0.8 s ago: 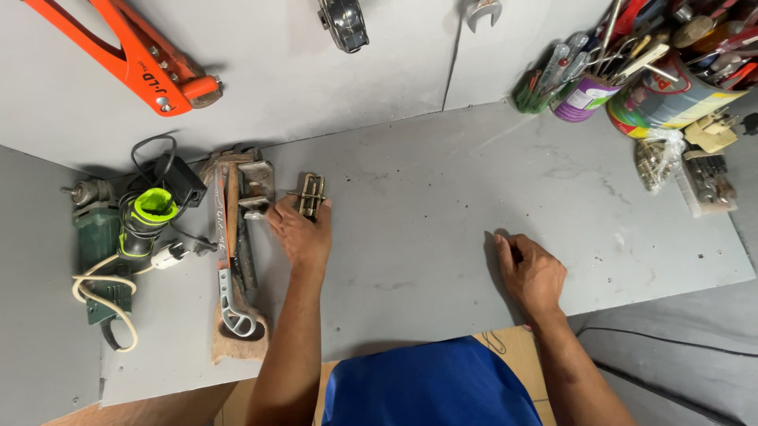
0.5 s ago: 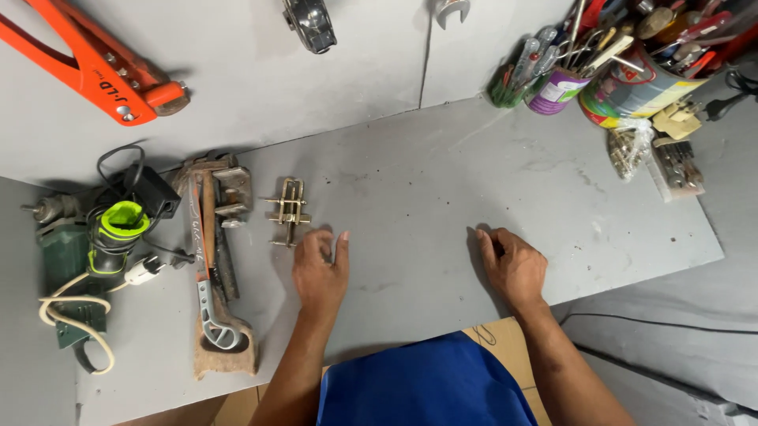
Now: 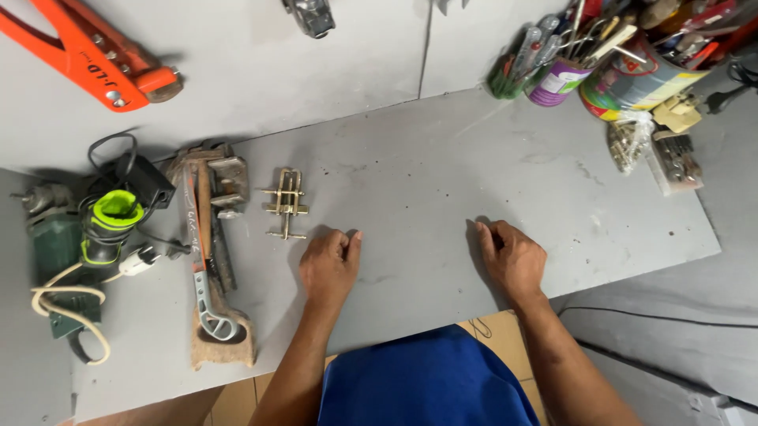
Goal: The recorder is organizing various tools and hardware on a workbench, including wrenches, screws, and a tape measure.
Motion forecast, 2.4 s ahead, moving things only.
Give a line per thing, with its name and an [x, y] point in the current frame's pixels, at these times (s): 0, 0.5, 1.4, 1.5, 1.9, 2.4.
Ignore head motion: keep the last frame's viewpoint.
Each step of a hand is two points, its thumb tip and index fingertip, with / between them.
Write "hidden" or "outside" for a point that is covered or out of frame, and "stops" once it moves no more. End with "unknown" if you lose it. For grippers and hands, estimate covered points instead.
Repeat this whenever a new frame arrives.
small grey metal clamp vise: [229, 185] [229, 185] [225, 180] [225, 179] [265, 182] [418, 215]
left hand: [359, 235]/[344, 253] [311, 197]/[262, 183] [242, 197]/[225, 192] [242, 195]/[227, 191] [281, 200]/[266, 194] [423, 259]/[408, 241]
right hand: [479, 225]/[490, 237] [478, 224]/[489, 238] [479, 226]/[490, 240] [479, 227]/[491, 242] [480, 227]/[491, 238] [426, 217]/[419, 224]

